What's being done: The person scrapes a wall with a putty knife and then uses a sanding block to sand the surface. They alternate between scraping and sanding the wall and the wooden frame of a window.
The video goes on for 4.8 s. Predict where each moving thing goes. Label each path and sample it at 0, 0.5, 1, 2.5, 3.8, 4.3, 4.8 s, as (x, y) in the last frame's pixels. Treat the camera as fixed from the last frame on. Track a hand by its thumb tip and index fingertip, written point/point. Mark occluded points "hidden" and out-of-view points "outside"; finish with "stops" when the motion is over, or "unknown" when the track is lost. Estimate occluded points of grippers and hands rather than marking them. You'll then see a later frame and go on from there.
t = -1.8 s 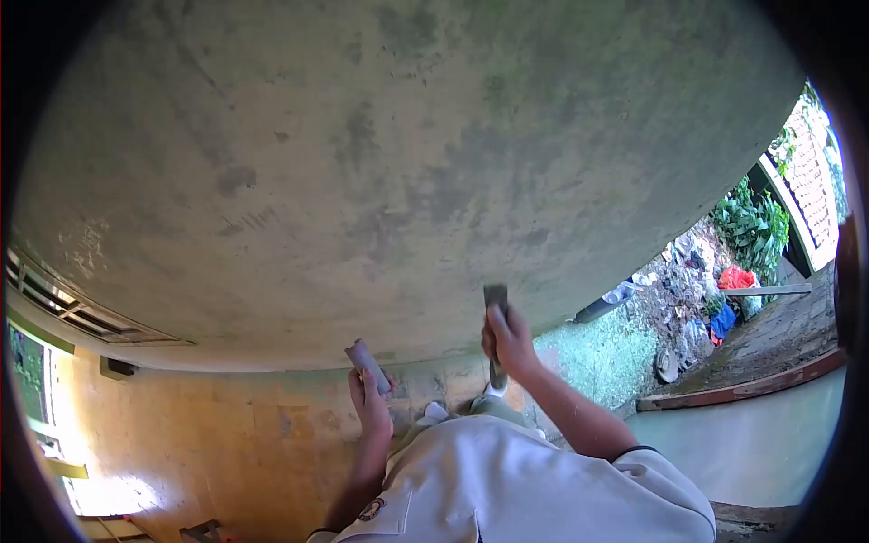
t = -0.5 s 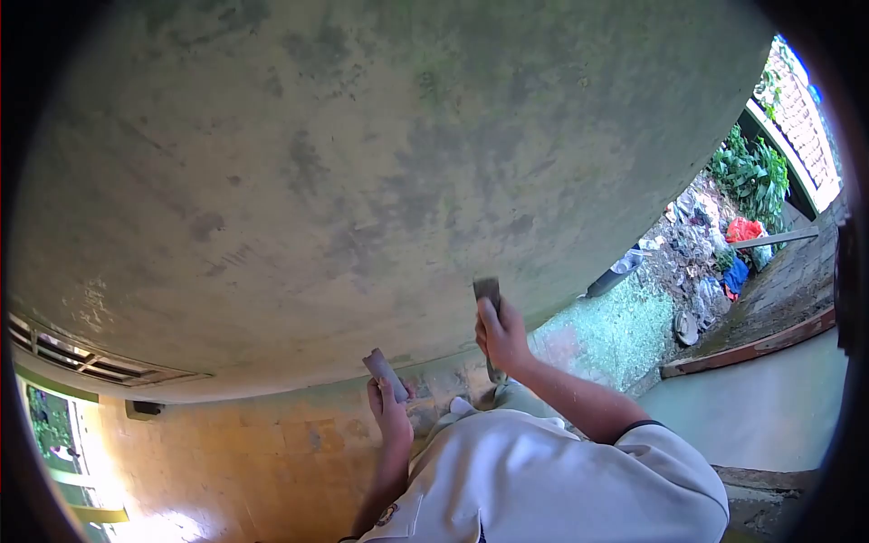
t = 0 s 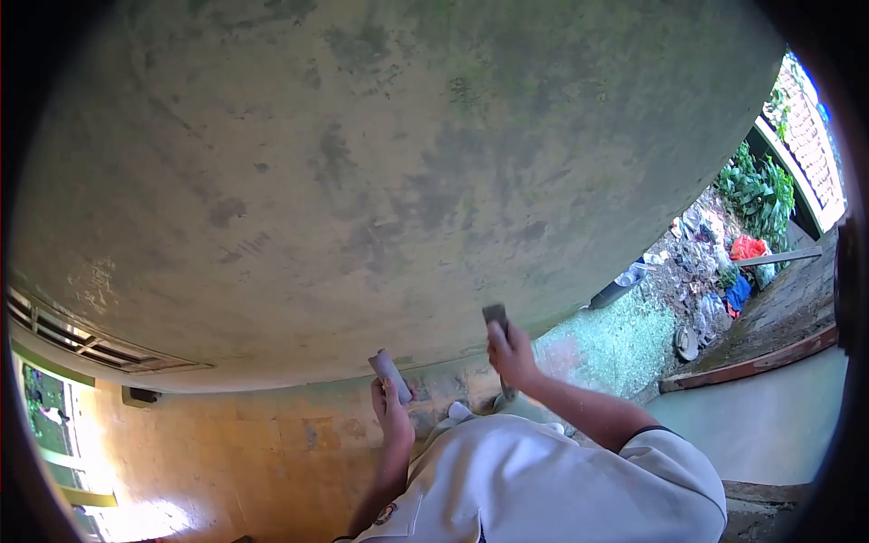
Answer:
putty knife with camouflage handle: (501, 348) (518, 304) (519, 329) (530, 311) (555, 413) (573, 395) (556, 311)
folded sandpaper piece: (390, 376) (390, 378) (389, 378) (377, 381) (458, 426) (475, 440) (463, 463)
left hand: (385, 379)/(391, 379) (388, 383)/(393, 384) (387, 380)/(390, 379) (375, 384)/(380, 382) (455, 429)/(457, 430) (475, 443)/(472, 439) (460, 468)/(457, 464)
right hand: (495, 309)/(496, 324) (514, 279)/(514, 295) (514, 299)/(514, 316) (525, 287)/(524, 306) (553, 405)/(549, 415) (570, 388)/(564, 397) (554, 312)/(551, 323)

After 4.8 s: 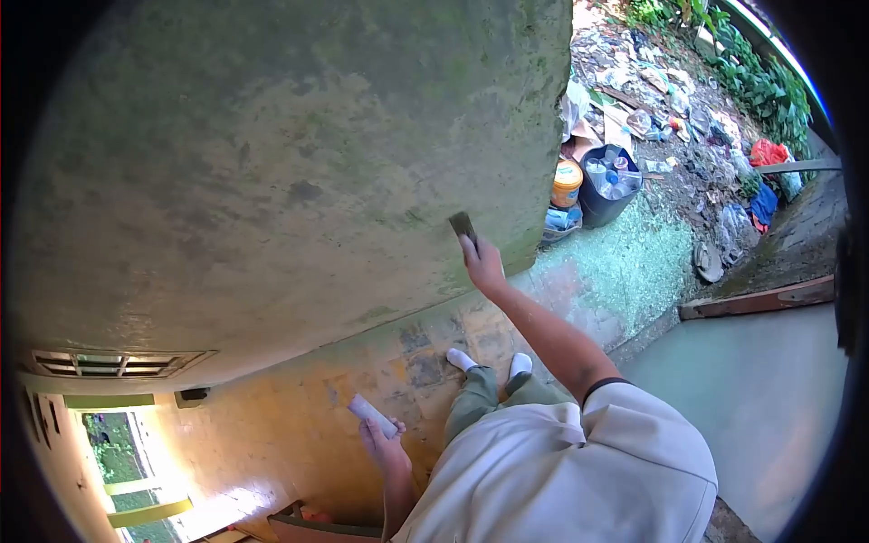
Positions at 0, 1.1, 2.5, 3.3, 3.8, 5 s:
putty knife with camouflage handle: (472, 246) (471, 258) (479, 263) (479, 251) (481, 259) hidden
folded sandpaper piece: (373, 415) (313, 387) (316, 370) (323, 362) (326, 366) hidden
left hand: (367, 421)/(371, 416) (307, 389)/(312, 384) (310, 372)/(318, 371) (316, 365)/(324, 364) (320, 369)/(329, 367) (383, 400)/(388, 391)
right hand: (466, 248)/(471, 260) (462, 247)/(465, 263) (472, 246)/(476, 266) (466, 237)/(473, 253) (469, 240)/(475, 259) (435, 393)/(424, 383)

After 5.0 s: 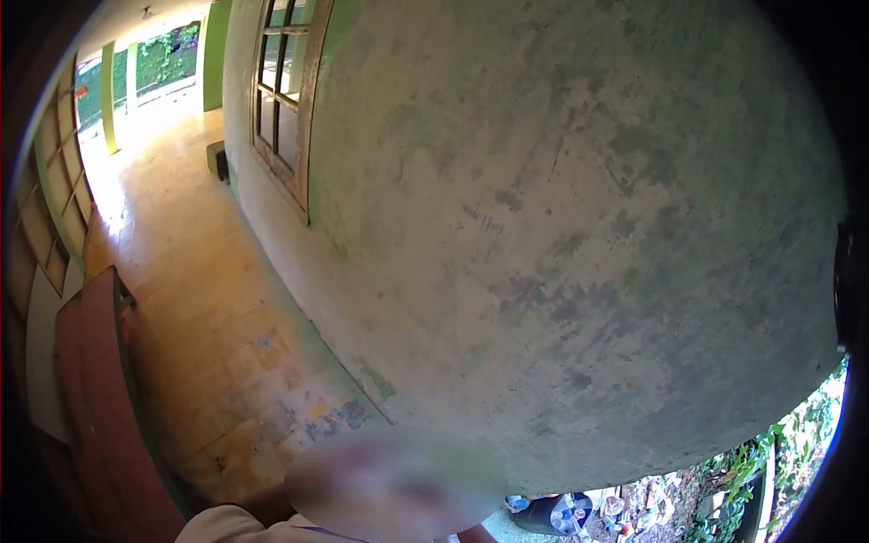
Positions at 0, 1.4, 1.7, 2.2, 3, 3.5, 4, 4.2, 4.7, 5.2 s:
putty knife with camouflage handle: hidden (266, 180) (285, 156) (303, 125) (260, 62) (282, 55) (267, 72) (279, 63) (280, 68) (275, 71)
folded sandpaper piece: hidden (213, 306) (229, 256) (263, 208) (270, 186) (263, 179) (261, 177) stops
left hand: (386, 461)/(386, 458) (209, 307)/(213, 311) (230, 256)/(234, 261) (259, 205)/(264, 211) (273, 181)/(266, 189) (269, 176)/(263, 183) (258, 177)/(253, 185) stops
right hand: (406, 496)/(402, 481) (263, 176)/(274, 173) (276, 156)/(283, 153) (298, 125)/(305, 126) (243, 75)/(246, 70) (268, 69)/(267, 67) (258, 79)/(258, 79) (269, 72)/(268, 72) (269, 78)/(267, 77) (267, 78)/(264, 80)

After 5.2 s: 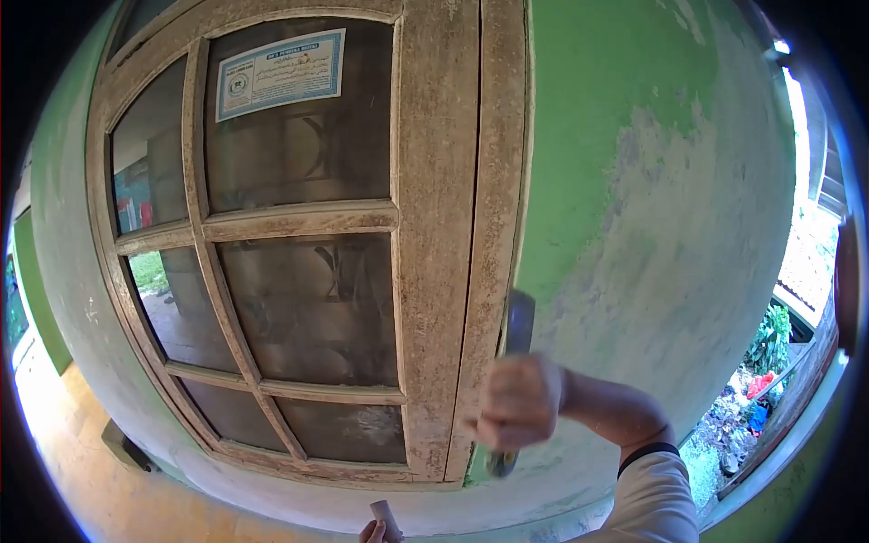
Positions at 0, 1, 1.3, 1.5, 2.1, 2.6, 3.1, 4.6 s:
putty knife with camouflage handle: (512, 380) (517, 346) (501, 371) (515, 386) (515, 349) (512, 387) (498, 399) (482, 479)
right hand: (474, 409)/(500, 418) (464, 394)/(500, 397) (458, 417)/(490, 421) (468, 411)/(501, 417) (462, 373)/(497, 382) (474, 410)/(499, 416) (457, 430)/(494, 433) (453, 510)/(461, 487)

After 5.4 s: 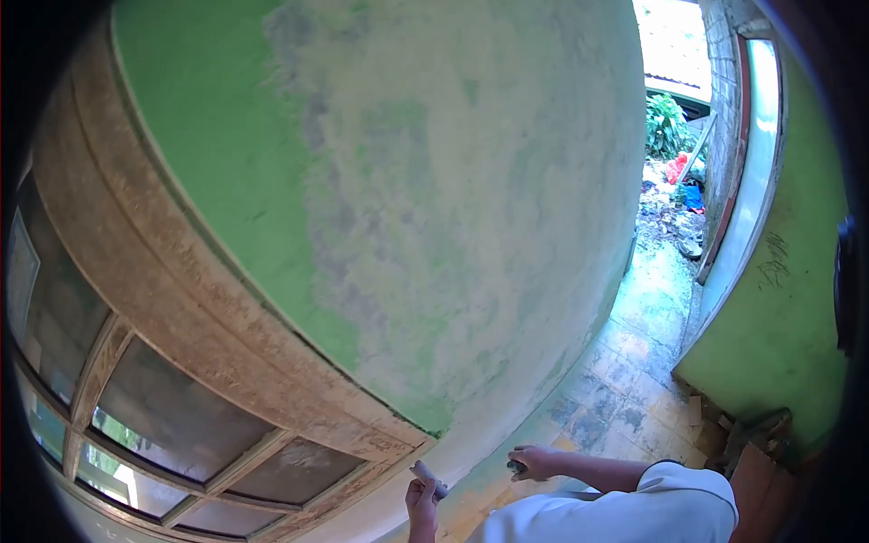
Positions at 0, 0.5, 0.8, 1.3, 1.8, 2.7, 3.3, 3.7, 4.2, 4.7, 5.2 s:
putty knife with camouflage handle: (517, 466) (620, 423) (654, 397) (649, 363) (648, 296) (642, 241) (658, 190) (657, 178) (653, 163) (659, 166) (661, 175)
folded sandpaper piece: (429, 479) (545, 427) (598, 401) (606, 355) (593, 295) (625, 204) (629, 170) stops
left hand: (432, 481)/(430, 482) (550, 429)/(540, 431) (604, 401)/(595, 397) (605, 354)/(610, 351) (592, 285)/(599, 295) (625, 198)/(630, 211) (632, 166)/(627, 174) stops
right hand: (513, 481)/(515, 465) (618, 419)/(625, 411) (658, 392)/(659, 392) (655, 373)/(649, 369) (650, 305)/(645, 301) (641, 237)/(640, 243) (655, 185)/(655, 190) (652, 173)/(653, 178) (647, 155)/(650, 164) (652, 157)/(656, 166) (650, 164)/(656, 173)

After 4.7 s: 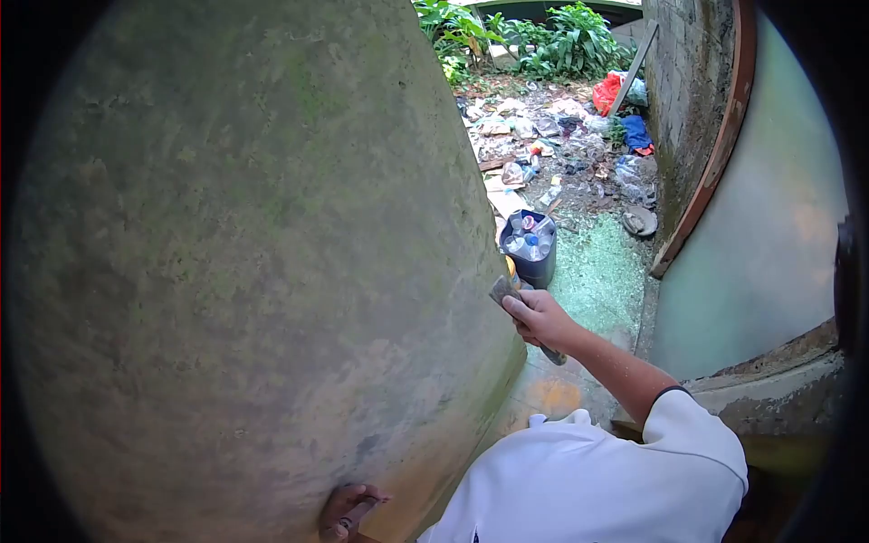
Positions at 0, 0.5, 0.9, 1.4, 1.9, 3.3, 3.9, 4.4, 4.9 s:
putty knife with camouflage handle: (527, 320) (534, 335) (536, 341) (536, 336) (516, 308) (481, 304) (487, 315) (455, 436) hidden
right hand: (506, 298)/(518, 320) (507, 304)/(523, 326) (508, 311)/(523, 331) (504, 303)/(520, 324) (494, 288)/(509, 308) (450, 289)/(473, 314) (456, 292)/(478, 314) (437, 415)/(441, 424) unknown

